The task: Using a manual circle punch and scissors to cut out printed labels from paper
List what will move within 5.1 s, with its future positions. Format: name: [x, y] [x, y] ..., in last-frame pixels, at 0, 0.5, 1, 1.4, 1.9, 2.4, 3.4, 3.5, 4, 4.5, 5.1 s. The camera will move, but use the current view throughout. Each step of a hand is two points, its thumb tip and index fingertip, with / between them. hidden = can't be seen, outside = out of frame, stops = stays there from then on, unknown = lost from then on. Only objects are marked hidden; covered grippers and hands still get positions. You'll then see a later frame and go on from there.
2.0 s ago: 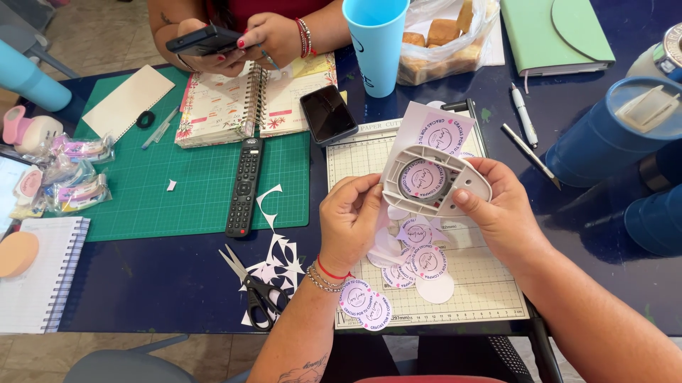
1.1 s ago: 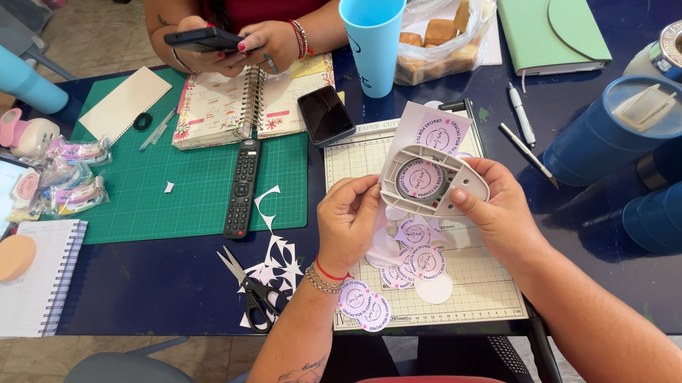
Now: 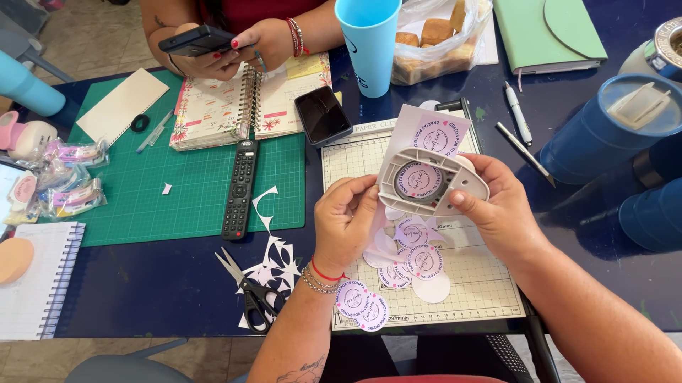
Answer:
pink and white circle punch: [432, 183] [432, 185] [427, 191] [446, 173] [447, 178] [519, 189] hidden hidden [443, 189] [490, 134] [472, 145]
printed label paper strip: [406, 162] [406, 163] [399, 168] [411, 165] [412, 173] hidden hidden hidden [380, 222] [457, 126] [463, 130]
left hand: [373, 188]/[377, 178] [400, 213]/[378, 165] [416, 229]/[361, 150] [406, 119]/[359, 61] [488, 168]/[459, 48] [531, 206]/[505, 173] [515, 215]/[488, 183] [531, 221]/[495, 200] [337, 248]/[318, 192] [452, 172]/[456, 121] [450, 190]/[482, 142]
right hand: [447, 194]/[461, 157] [445, 196]/[452, 159] [443, 203]/[455, 160] [472, 183]/[483, 148] [469, 189]/[490, 145] [468, 194]/[562, 132] [487, 205]/[526, 166] [512, 181]/[504, 158] [450, 213]/[521, 166] [511, 150]/[509, 142] [492, 158]/[487, 148]

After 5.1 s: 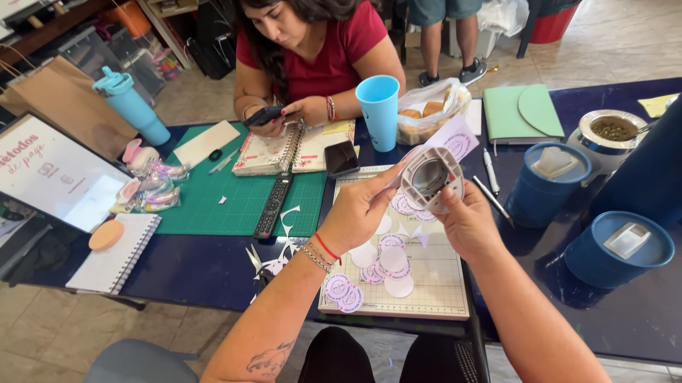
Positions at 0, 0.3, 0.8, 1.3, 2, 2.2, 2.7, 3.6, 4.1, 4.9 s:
pink and white circle punch: [432, 179] [432, 181] [423, 184] [421, 185] [417, 188] stops
printed label paper strip: [413, 162] [410, 166] [377, 192] [376, 191] [376, 201] stops
left hand: [393, 189]/[408, 161] [383, 188]/[400, 162] [363, 209]/[377, 182] [373, 198]/[373, 173] [374, 194]/[378, 170] [375, 195]/[380, 173] stops
right hand: [443, 188]/[443, 183] [430, 196]/[437, 186] [424, 196]/[431, 189] [428, 198]/[439, 184] [421, 202]/[441, 174] [419, 201]/[435, 175] [415, 204]/[429, 177] [417, 205]/[428, 179] stops

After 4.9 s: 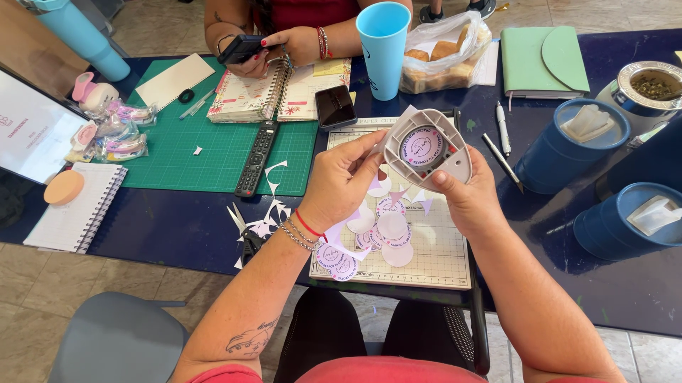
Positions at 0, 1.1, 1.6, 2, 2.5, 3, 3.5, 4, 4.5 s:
left hand: [379, 156]/[387, 130] [378, 156]/[384, 132] [378, 156]/[384, 131] [377, 157]/[384, 132] [377, 156]/[383, 131] [392, 164]/[380, 121] [493, 194]/[495, 157] [511, 177]/[514, 155] [500, 187]/[479, 162]
right hand: [431, 169]/[444, 141] [429, 170]/[444, 142] [429, 169]/[444, 141] [429, 170]/[444, 141] [429, 172]/[444, 142] [432, 171]/[456, 144] [440, 173]/[501, 129] [455, 173]/[485, 158] [424, 175]/[469, 188]

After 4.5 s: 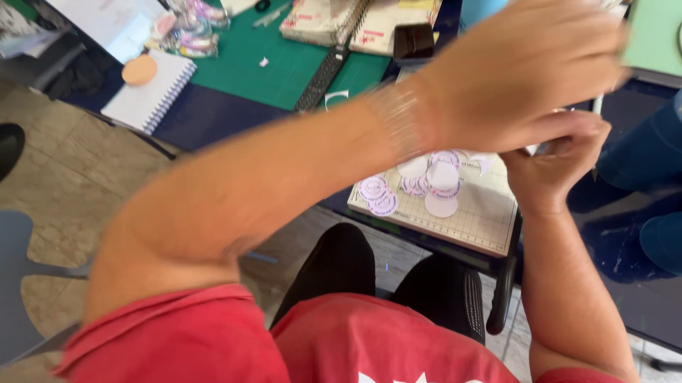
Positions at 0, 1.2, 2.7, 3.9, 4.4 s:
pink and white circle punch: hidden [533, 92] [589, 78] [592, 76] [604, 72]
printed label paper strip: hidden [461, 95] [328, 122] stops
left hand: [610, 124]/[596, 90] [464, 111]/[474, 56] [434, 133]/[433, 121] [480, 159]/[481, 157] [515, 233]/[520, 223]
right hand: [500, 125]/[547, 147] [524, 115]/[574, 91] [593, 100]/[575, 86] [599, 99]/[593, 85] [615, 91]/[596, 90]

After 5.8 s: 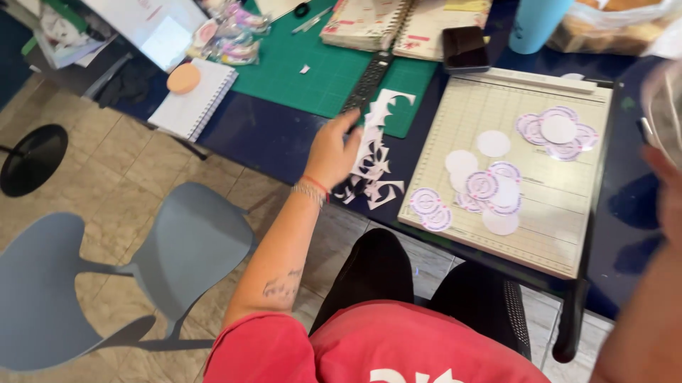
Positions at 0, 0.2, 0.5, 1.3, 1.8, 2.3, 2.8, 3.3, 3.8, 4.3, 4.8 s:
pink and white circle punch: hidden [673, 189] [669, 252] [647, 221] [657, 228] stops
black-handled scissors: [346, 186] [346, 186] [338, 161] [306, 158] [570, 167] [607, 109] [585, 120] [543, 131] [526, 141] [521, 143] [519, 141]
round printed label: [482, 185] [482, 185] [482, 185] [482, 185] [479, 187] [476, 190] [495, 162] [502, 104] [494, 111] [495, 122] [495, 125]
left hand: [360, 136]/[365, 119] [360, 193]/[353, 175] [356, 190]/[357, 181] [310, 177]/[310, 167] [506, 207]/[512, 193] [470, 194]/[476, 169] [492, 155]/[506, 132] [502, 106]/[499, 83] [491, 106]/[497, 86] [493, 116]/[495, 97] [494, 119]/[493, 101]

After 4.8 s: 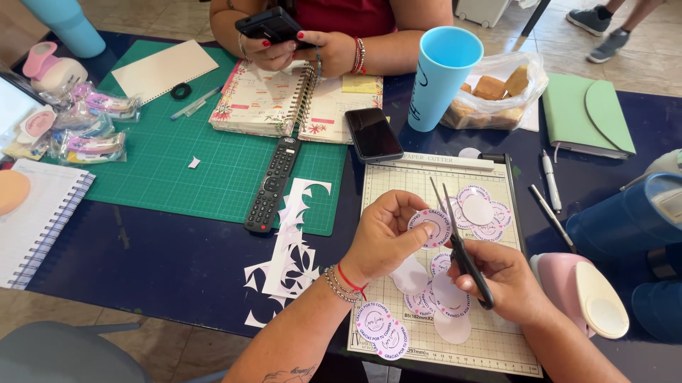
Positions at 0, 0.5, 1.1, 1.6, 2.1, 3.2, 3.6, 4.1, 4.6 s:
left hand: [432, 229]/[426, 210] [432, 231]/[427, 213] [433, 231]/[426, 212] [432, 231]/[426, 214] [432, 230]/[428, 210] [429, 222]/[417, 217] [428, 221]/[417, 219] [431, 223]/[421, 216] [428, 215]/[426, 203]
right hand: [459, 282]/[447, 250] [457, 284]/[449, 259] [456, 283]/[448, 253] [456, 282]/[446, 255] [453, 284]/[449, 254] [458, 282]/[448, 242] [457, 283]/[448, 243] [458, 280]/[451, 242] [452, 276]/[451, 237]

